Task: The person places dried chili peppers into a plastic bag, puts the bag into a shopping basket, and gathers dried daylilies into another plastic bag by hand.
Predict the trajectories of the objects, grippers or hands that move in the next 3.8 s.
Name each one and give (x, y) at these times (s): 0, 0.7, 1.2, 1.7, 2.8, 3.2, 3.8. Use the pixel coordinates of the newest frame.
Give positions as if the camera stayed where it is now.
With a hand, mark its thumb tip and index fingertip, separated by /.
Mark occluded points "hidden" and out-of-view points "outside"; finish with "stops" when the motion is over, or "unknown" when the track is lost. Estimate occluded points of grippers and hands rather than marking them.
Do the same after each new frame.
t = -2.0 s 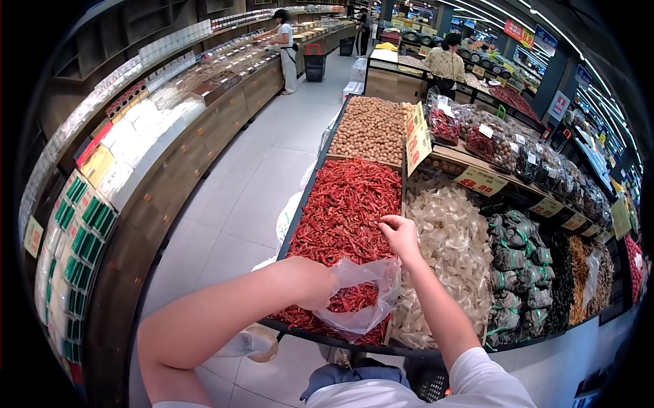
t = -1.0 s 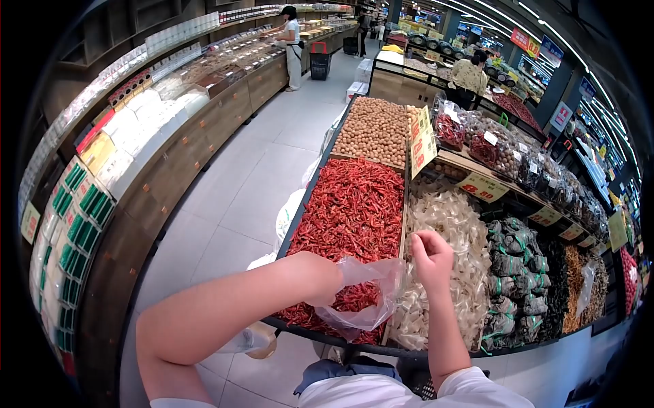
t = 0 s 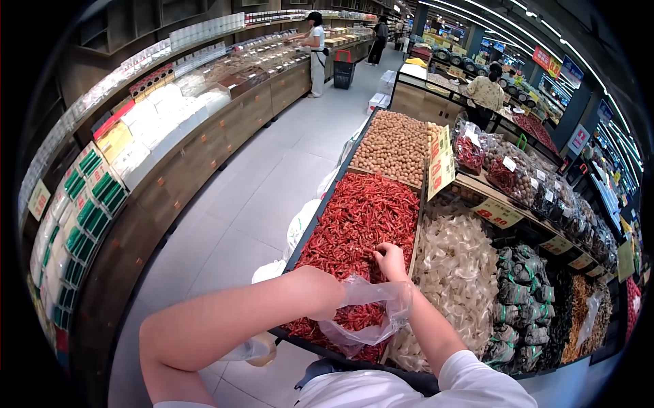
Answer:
pinch of dried red chili peppers: (375, 251) (386, 288) (373, 316) hidden hidden hidden hidden
right hand: (375, 253)/(378, 248) (398, 292)/(402, 283) (381, 326)/(378, 316) (407, 275)/(414, 263) (368, 262)/(372, 259) (403, 255)/(406, 253) (419, 309)/(423, 297)

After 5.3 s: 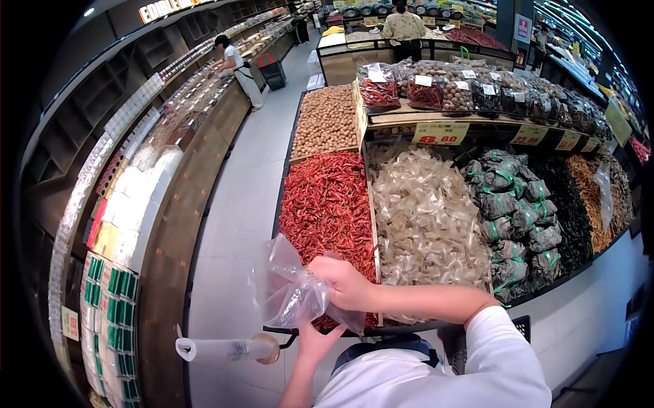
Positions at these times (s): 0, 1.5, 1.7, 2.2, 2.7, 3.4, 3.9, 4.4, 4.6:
clear plastic bag of chili peppers: (301, 291) (540, 356) (550, 365) (533, 355) (516, 343) (512, 346) (588, 288) stops
black shopping basket with orange handle: (490, 339) (490, 339) (490, 339) (484, 354) (486, 356) (495, 354) (509, 350) (532, 343) (542, 342)
left hand: (341, 324)/(318, 304) (523, 371)/(531, 359) (539, 368)/(548, 356) (506, 378)/(501, 375) (500, 376)/(493, 373) (502, 376)/(496, 373) (513, 371)/(505, 369) (537, 356)/(530, 353) (546, 350)/(540, 348)
right hand: (312, 286)/(305, 282) (542, 369)/(549, 361) (553, 371)/(556, 366) (531, 367)/(532, 364) (517, 356)/(517, 354) (504, 361)/(502, 361) (511, 374)/(506, 376) (537, 361)/(531, 366) (549, 356)/(543, 361)

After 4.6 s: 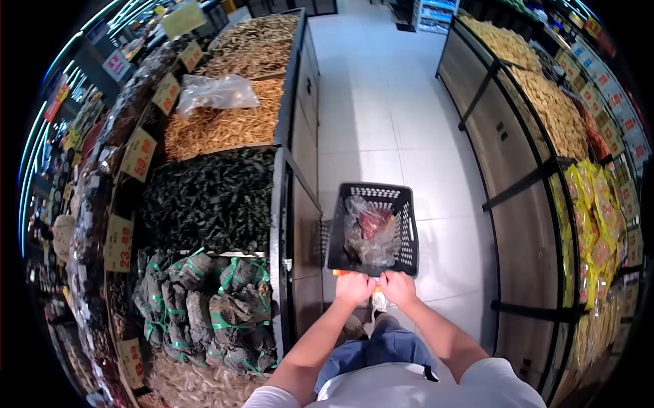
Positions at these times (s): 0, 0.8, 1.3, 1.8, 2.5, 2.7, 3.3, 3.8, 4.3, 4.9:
black shopping basket with orange handle: (373, 231) (382, 171) (372, 142) (362, 113) (346, 84) (341, 81) (308, 64) stops
clear plastic bag for daylilies: (217, 94) (217, 94) (217, 94) (217, 94) (217, 94) (217, 94) (213, 96) (216, 96) (225, 110) (211, 104)
left hand: (370, 278)/(364, 283) (376, 203)/(369, 210) (376, 165)/(369, 173) (359, 134)/(357, 130) (302, 105)/(301, 107) (266, 101)/(261, 105) (231, 93)/(233, 97) (211, 79)/(212, 80) (240, 129)/(235, 140) (199, 110)/(200, 114)
right hand: (382, 274)/(387, 281) (388, 196)/(392, 207) (383, 162)/(388, 170) (381, 125)/(386, 131) (369, 85)/(374, 89) (367, 78)/(370, 81) (313, 65)/(310, 63) (239, 69)/(237, 83) (230, 90)/(227, 95) (234, 75)/(229, 79)

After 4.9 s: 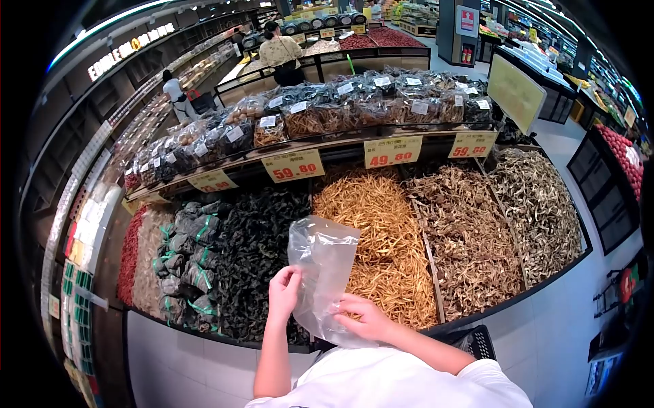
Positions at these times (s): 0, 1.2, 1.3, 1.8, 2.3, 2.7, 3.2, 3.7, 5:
clear plastic bag for daylilies: (325, 277) (329, 296) (332, 297) (341, 297) (345, 297) (345, 296) (346, 293) (355, 285) (361, 300)
pinch of dried daylilies: hidden hidden hidden hidden (378, 231) (387, 240) (407, 250) (363, 291) hidden
left hand: (299, 272)/(301, 271) (341, 311)/(332, 309) (334, 309)/(330, 309) (321, 304)/(316, 291) (321, 304)/(313, 289) (320, 302)/(312, 287) (323, 296)/(316, 280) (334, 291)/(328, 276) (337, 306)/(331, 294)
right hand: (339, 319)/(333, 312) (353, 303)/(345, 296) (358, 299)/(351, 293) (382, 249)/(394, 227) (377, 238)/(380, 227) (389, 244)/(392, 238) (405, 254)/(408, 249) (365, 294)/(366, 286) (387, 241)/(390, 233)

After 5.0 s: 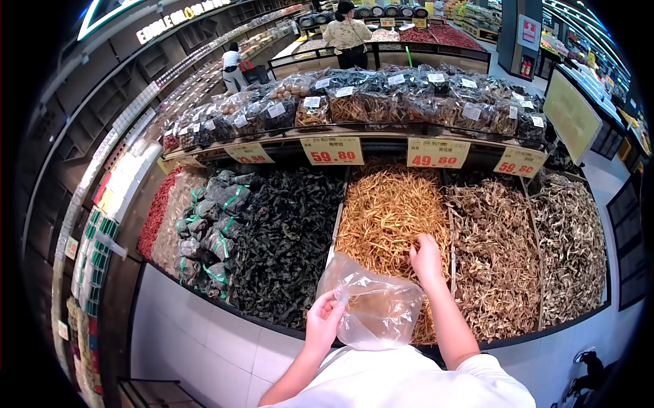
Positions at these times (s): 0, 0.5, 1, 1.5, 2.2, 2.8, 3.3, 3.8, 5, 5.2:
clear plastic bag for daylilies: (370, 303) (375, 298) (366, 290) (354, 292) (346, 301) (349, 296) (354, 290) (347, 290) (358, 293) (357, 292)
pinch of dried daylilies: (414, 244) (419, 254) (359, 296) (354, 293) hidden hidden hidden hidden hidden hidden
pinch of dried daylilies: hidden hidden hidden hidden hidden (404, 226) (406, 241) (367, 277) hidden hidden
left hand: (343, 305)/(340, 291) (339, 294)/(337, 281) (331, 285)/(328, 273) (326, 284)/(327, 274) (310, 305)/(316, 290) (318, 299)/(317, 282) (329, 290)/(328, 274) stops
right hand: (412, 247)/(418, 240) (422, 259)/(424, 253) (371, 305)/(371, 297) (361, 297)/(357, 287) (410, 313)/(410, 307) (403, 232)/(409, 218) (411, 247)/(411, 240) (372, 282)/(369, 272) (405, 246)/(409, 241) (409, 246)/(412, 241)

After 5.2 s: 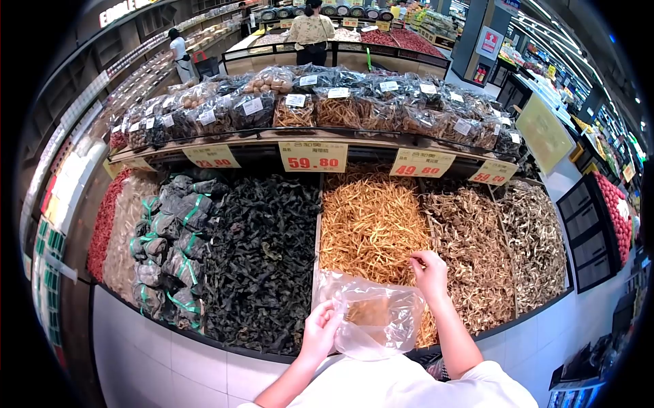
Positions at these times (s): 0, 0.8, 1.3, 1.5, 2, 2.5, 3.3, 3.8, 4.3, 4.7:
clear plastic bag for daylilies: (371, 314) (371, 318) (373, 323) (376, 320) (373, 316) (374, 320) (367, 331) (369, 327) (369, 327) (375, 328)
pinch of dried daylilies: (408, 257) (376, 322) hidden hidden hidden hidden hidden hidden hidden hidden
pinch of dried daylilies: hidden hidden hidden hidden (385, 246) (410, 261) (398, 333) (385, 339) (365, 330) hidden
right hand: (413, 260)/(415, 255) (387, 330)/(388, 322) (401, 314)/(402, 309) (413, 280)/(414, 268) (388, 251)/(388, 242) (415, 266)/(416, 257) (405, 344)/(407, 337) (396, 347)/(397, 339) (380, 341)/(375, 332) (414, 326)/(422, 316)

